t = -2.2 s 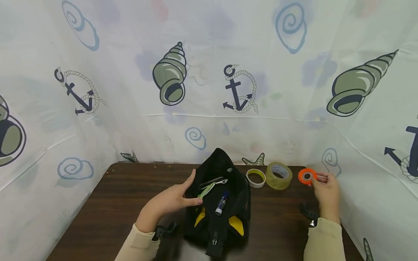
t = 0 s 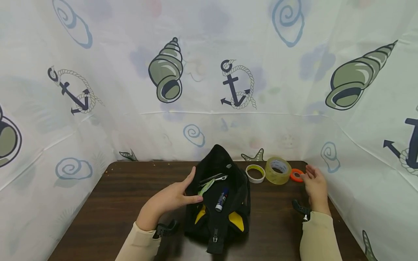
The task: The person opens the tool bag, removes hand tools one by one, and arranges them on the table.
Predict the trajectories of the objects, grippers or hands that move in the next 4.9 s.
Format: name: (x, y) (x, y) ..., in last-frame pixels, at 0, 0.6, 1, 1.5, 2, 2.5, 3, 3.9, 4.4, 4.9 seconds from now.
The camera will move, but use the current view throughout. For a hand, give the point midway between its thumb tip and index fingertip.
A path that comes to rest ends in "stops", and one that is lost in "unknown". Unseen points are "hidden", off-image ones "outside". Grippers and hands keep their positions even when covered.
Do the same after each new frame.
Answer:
blue and white glue stick: (221, 200) (221, 200) (221, 200) (221, 200) (217, 200) (214, 199) (210, 199) (213, 199) (213, 200) (211, 195)
right hand: (299, 169) (290, 154) (273, 153) (224, 163) (206, 189) (212, 194) (207, 190) (207, 193) (207, 194) (206, 188)

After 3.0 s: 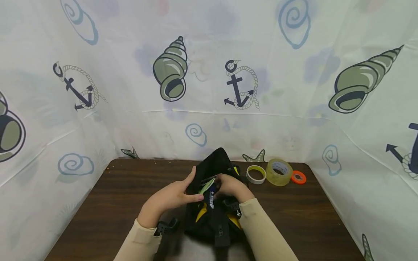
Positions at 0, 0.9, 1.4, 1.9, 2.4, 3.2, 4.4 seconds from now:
blue and white glue stick: (212, 199) (214, 198) (215, 199) (213, 194) (225, 168) (265, 174) (266, 195)
right hand: (209, 189) (208, 193) (208, 194) (207, 188) (218, 162) (259, 167) (252, 188)

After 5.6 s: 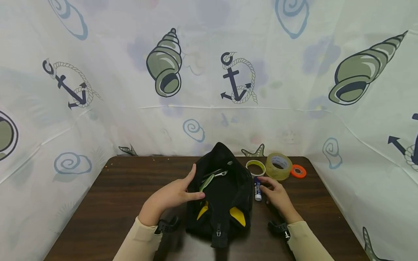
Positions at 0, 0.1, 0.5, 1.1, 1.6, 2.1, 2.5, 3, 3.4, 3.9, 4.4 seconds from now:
right hand: (253, 182) (255, 180) (259, 173) (248, 169) (226, 162) (204, 164) (205, 171) (207, 173) (205, 177) (204, 181) (202, 177)

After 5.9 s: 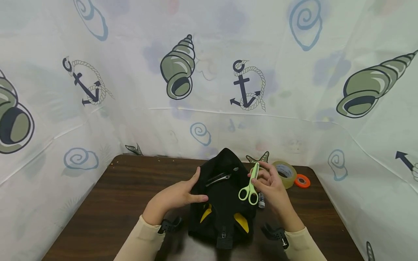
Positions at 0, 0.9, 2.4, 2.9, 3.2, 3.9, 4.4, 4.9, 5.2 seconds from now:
light green scissors: (251, 186) (283, 208) (280, 203) stops
right hand: (249, 171) (277, 196) (274, 203) (277, 199) (278, 190) (235, 173) (213, 172) (213, 177) (213, 179)

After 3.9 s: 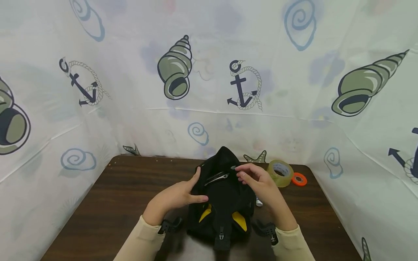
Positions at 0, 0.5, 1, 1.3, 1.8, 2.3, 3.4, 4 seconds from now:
black and silver stapler: (216, 178) (216, 178) (211, 181) (212, 180) (214, 192) (214, 188) (215, 184) (255, 164)
right hand: (232, 172) (211, 171) (210, 176) (210, 179) (206, 185) (210, 182) (208, 172) (255, 149)

